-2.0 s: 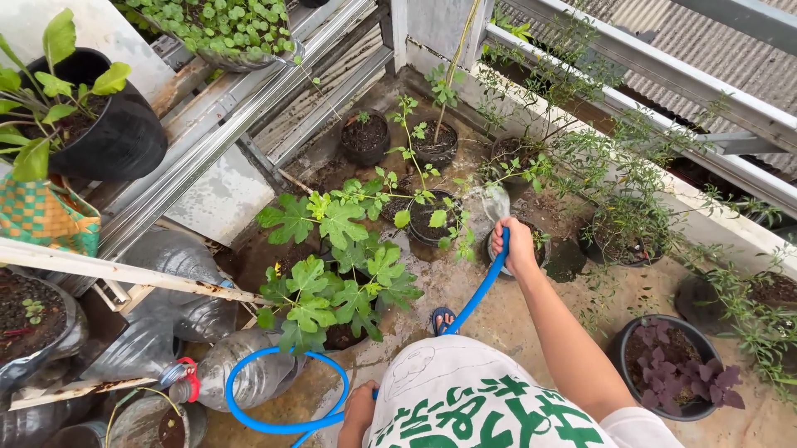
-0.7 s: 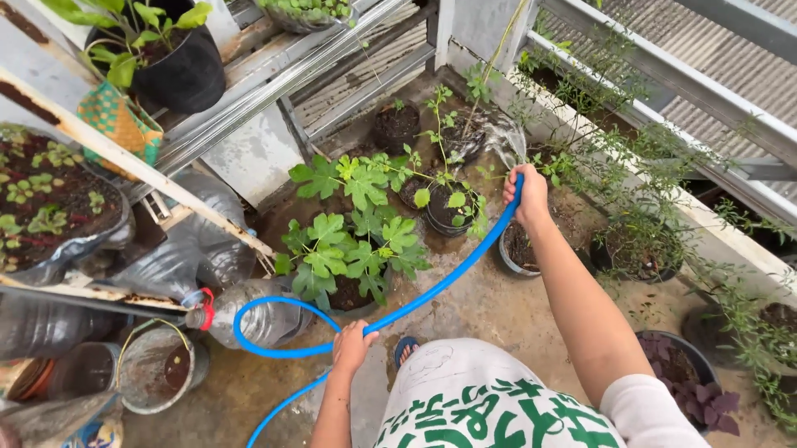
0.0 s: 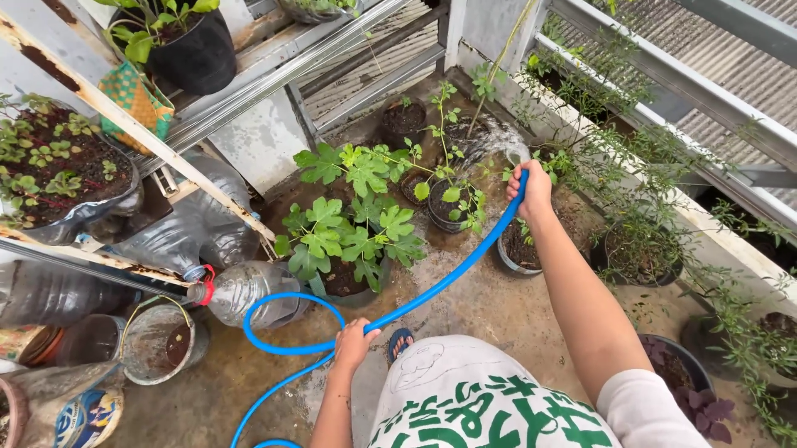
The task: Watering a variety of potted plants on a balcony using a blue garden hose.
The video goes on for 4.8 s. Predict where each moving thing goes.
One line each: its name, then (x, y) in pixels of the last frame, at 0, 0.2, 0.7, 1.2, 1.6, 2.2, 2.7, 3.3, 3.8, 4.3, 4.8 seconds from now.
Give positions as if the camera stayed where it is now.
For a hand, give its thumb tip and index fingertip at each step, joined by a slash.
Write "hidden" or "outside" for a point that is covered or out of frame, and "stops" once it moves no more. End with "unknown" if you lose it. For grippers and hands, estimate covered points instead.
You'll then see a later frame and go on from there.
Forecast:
blue garden hose: (321, 347) (328, 352) (335, 363) (306, 410) outside outside outside outside outside outside outside
left hand: (378, 330)/(372, 331) (383, 332)/(377, 333) (388, 342)/(381, 345) (366, 384)/(360, 386) (352, 425)/(346, 425) outside outside outside outside outside outside
right hand: (521, 167)/(519, 177) (529, 169)/(528, 178) (528, 174)/(526, 183) (447, 203)/(451, 213) (404, 233)/(404, 244) (352, 284)/(355, 297) (357, 305)/(360, 318) (376, 331)/(378, 341) (370, 344)/(372, 355) (363, 349)/(366, 360) (385, 332)/(388, 342)

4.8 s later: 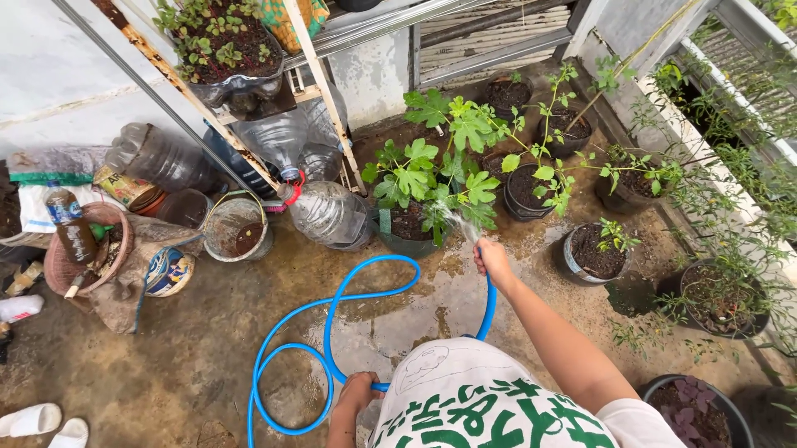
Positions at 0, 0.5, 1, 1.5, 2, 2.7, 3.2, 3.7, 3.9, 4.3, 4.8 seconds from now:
blue garden hose: (330, 361) (341, 347) (348, 345) (350, 347) (346, 350) (340, 354) (342, 352) (344, 351) (346, 351) (350, 347) (351, 346)
left hand: (382, 397)/(377, 390) (392, 378)/(386, 374) (399, 378)/(395, 373) (399, 377)/(394, 373) (394, 383)/(390, 377) (380, 394)/(382, 387) (379, 394)/(383, 387) (380, 395)/(384, 387) (379, 394)/(384, 385) (387, 383)/(389, 377) (388, 383)/(391, 378)
right hand: (478, 246)/(480, 255) (491, 218)/(493, 228) (486, 207)/(489, 216) (479, 208)/(480, 216) (460, 214)/(464, 225) (463, 248)/(465, 259) (462, 249)/(465, 260) (477, 259)/(479, 269) (480, 259)/(482, 268) (491, 233)/(491, 242) (479, 227)/(482, 237)

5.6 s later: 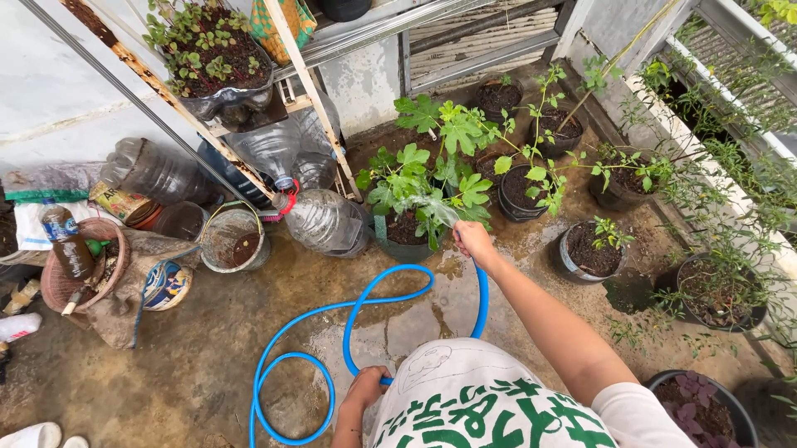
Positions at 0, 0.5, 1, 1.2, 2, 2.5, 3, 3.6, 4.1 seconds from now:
blue garden hose: (347, 356) (347, 357) (350, 348) (351, 346) (354, 347) (377, 325) (429, 298) (465, 292) (504, 277)
left hand: (384, 388)/(389, 384) (379, 389)/(390, 385) (384, 382)/(390, 379) (388, 380)/(390, 376) (386, 378)/(392, 375) (403, 364)/(407, 362) (441, 342)/(444, 342) (472, 342)/(472, 342) (509, 321)/(509, 325)
right hand: (457, 229)/(460, 240) (452, 231)/(455, 242) (471, 226)/(473, 236) (475, 221)/(477, 232) (474, 225)/(477, 236) (535, 229)/(539, 241) (680, 299)/(677, 311) (729, 319)/(723, 328) (790, 319)/(786, 328)

